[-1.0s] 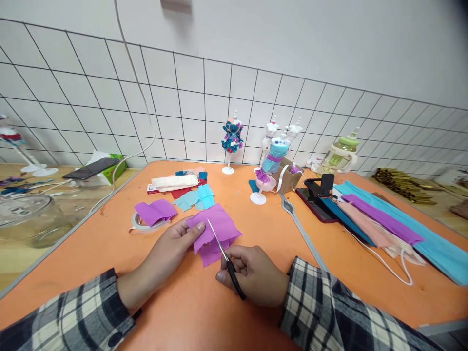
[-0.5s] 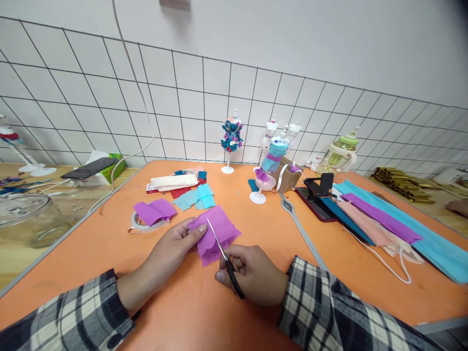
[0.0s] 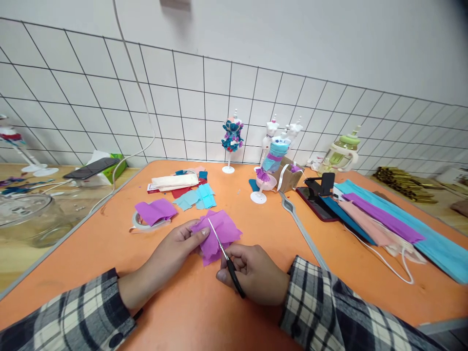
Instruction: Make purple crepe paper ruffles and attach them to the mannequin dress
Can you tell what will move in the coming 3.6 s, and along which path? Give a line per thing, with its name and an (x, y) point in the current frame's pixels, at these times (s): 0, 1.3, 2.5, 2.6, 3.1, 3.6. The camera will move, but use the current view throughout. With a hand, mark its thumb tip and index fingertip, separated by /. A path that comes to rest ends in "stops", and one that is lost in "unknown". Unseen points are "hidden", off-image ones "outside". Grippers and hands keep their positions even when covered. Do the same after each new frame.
black-handled scissors: (227, 258) (225, 263) (237, 245) (245, 235) (257, 216) (253, 223)
layered purple crepe paper strips: (215, 234) (214, 237) (208, 229) (204, 225) (213, 218) (208, 217)
left hand: (211, 229)/(212, 239) (215, 233)/(212, 249) (203, 219)/(206, 226) (199, 215)/(203, 213) (203, 228)/(208, 217) (205, 234)/(205, 235)
right hand: (217, 280)/(226, 276) (217, 283)/(226, 278) (233, 249)/(223, 252) (247, 233)/(228, 240) (249, 229)/(255, 219) (248, 236)/(253, 226)

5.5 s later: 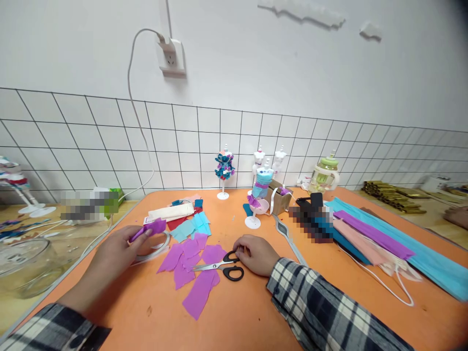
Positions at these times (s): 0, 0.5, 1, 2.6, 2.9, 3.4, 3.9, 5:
black-handled scissors: (222, 265) (222, 264) (222, 264) (225, 255) (231, 258) (231, 254) stops
folded purple crepe paper sheet: (150, 229) (202, 264) (215, 208) (195, 219) stops
white tape roll: (150, 245) (150, 245) (150, 241) (147, 225) (207, 260) (212, 273) (215, 269) (206, 276)
left hand: (153, 232)/(154, 234) (199, 269)/(193, 282) (160, 243)/(162, 236) (150, 227)/(154, 230) (200, 277)/(206, 250) (212, 298)/(215, 258) (208, 293)/(220, 281) (203, 294)/(221, 280)
right hand: (241, 253)/(235, 250) (215, 278)/(213, 266) (212, 222)/(213, 214) (230, 260)/(225, 254) (228, 266)/(223, 252) (219, 279)/(217, 276) (233, 271)/(232, 275) (219, 288)/(219, 285)

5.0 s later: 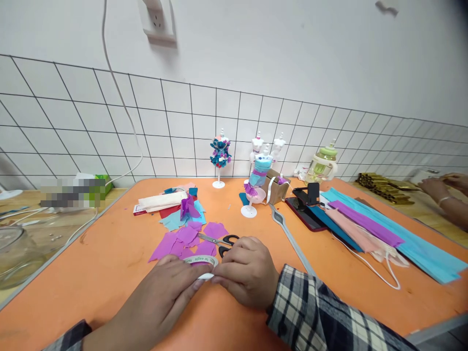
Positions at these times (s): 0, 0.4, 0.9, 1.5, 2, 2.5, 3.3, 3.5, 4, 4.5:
white tape roll: (199, 267) (182, 247) (106, 211) (123, 230) (136, 244) stops
left hand: (196, 284)/(215, 270) (174, 284)/(208, 268) (118, 226)/(130, 211) (163, 253)/(175, 238) (230, 255)/(234, 248) (230, 256)/(234, 242) (224, 244)/(227, 246) (225, 248)/(225, 254) (230, 260)/(233, 263) (236, 266)/(241, 244)
right hand: (213, 279)/(213, 276) (212, 272)/(214, 280) (255, 225)/(252, 228) (244, 237)/(242, 240) (244, 249)/(239, 243) (250, 248)/(236, 228) (242, 267)/(226, 235) (248, 246)/(236, 228) (238, 256)/(236, 257) (247, 241)/(246, 243)

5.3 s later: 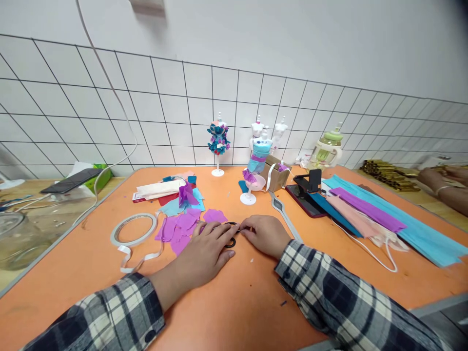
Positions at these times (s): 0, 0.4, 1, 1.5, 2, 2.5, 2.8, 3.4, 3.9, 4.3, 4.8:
layered purple crepe paper strips: (178, 228) (178, 228) (178, 228) (178, 228) (178, 228) (178, 228) (178, 228) (178, 228) (178, 228) (178, 228) (188, 225)
small purple crepe paper rectangle: hidden hidden hidden hidden hidden hidden hidden hidden (196, 249) (200, 244) (216, 253)
left hand: (233, 250)/(239, 229) (233, 250)/(239, 232) (232, 249)/(240, 233) (221, 241)/(226, 222) (220, 251)/(233, 230) (220, 248)/(229, 227) (224, 254)/(234, 234) (227, 257)/(234, 237) (183, 254)/(189, 250) (203, 255)/(198, 242) (193, 242)/(198, 228)
right hand: (244, 230)/(241, 231) (250, 227)/(247, 229) (251, 223)/(249, 226) (230, 244)/(229, 229) (231, 231)/(232, 225) (238, 228)/(235, 230) (235, 231)/(234, 232) (239, 235)/(241, 225) (243, 232)/(243, 223) (223, 244)/(221, 234) (219, 265)/(219, 267)

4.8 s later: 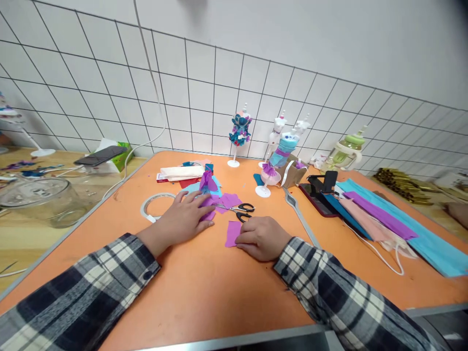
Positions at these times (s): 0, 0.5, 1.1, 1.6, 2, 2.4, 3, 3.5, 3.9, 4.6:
layered purple crepe paper strips: (211, 206) (199, 204) stops
small purple crepe paper rectangle: (235, 234) (232, 232) (230, 228) (228, 226) (229, 229) stops
left hand: (214, 222)/(217, 211) (226, 244)/(228, 240) (227, 242)/(226, 248) (230, 240)/(229, 246) (229, 238)/(226, 244) (228, 240)/(227, 244) (224, 239)/(226, 245) (225, 238)/(227, 244) (226, 236)/(229, 240) (226, 237)/(229, 240)
right hand: (238, 244)/(237, 246) (235, 250)/(235, 245) (234, 243)/(234, 246) (235, 241)/(234, 242) (236, 240)/(234, 238) stops

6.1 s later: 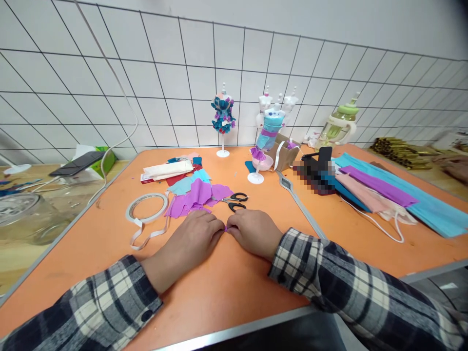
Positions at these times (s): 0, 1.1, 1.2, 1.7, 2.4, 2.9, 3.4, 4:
small purple crepe paper rectangle: (225, 228) (220, 228) (220, 229) (223, 230) (220, 221) (217, 207) (222, 213) (224, 215)
left hand: (219, 231)/(222, 234) (222, 231)/(222, 216) (222, 230)/(224, 224) (217, 227)/(221, 232) (215, 221)/(219, 225) (215, 209)/(217, 215) (217, 216)/(220, 222) (218, 216)/(222, 223)
right hand: (228, 229)/(231, 231) (231, 224)/(232, 225) (230, 227)/(230, 228) (231, 219)/(230, 220) (246, 196)/(244, 198) (220, 216)/(220, 217) (220, 217)/(223, 214) (221, 215)/(225, 216)

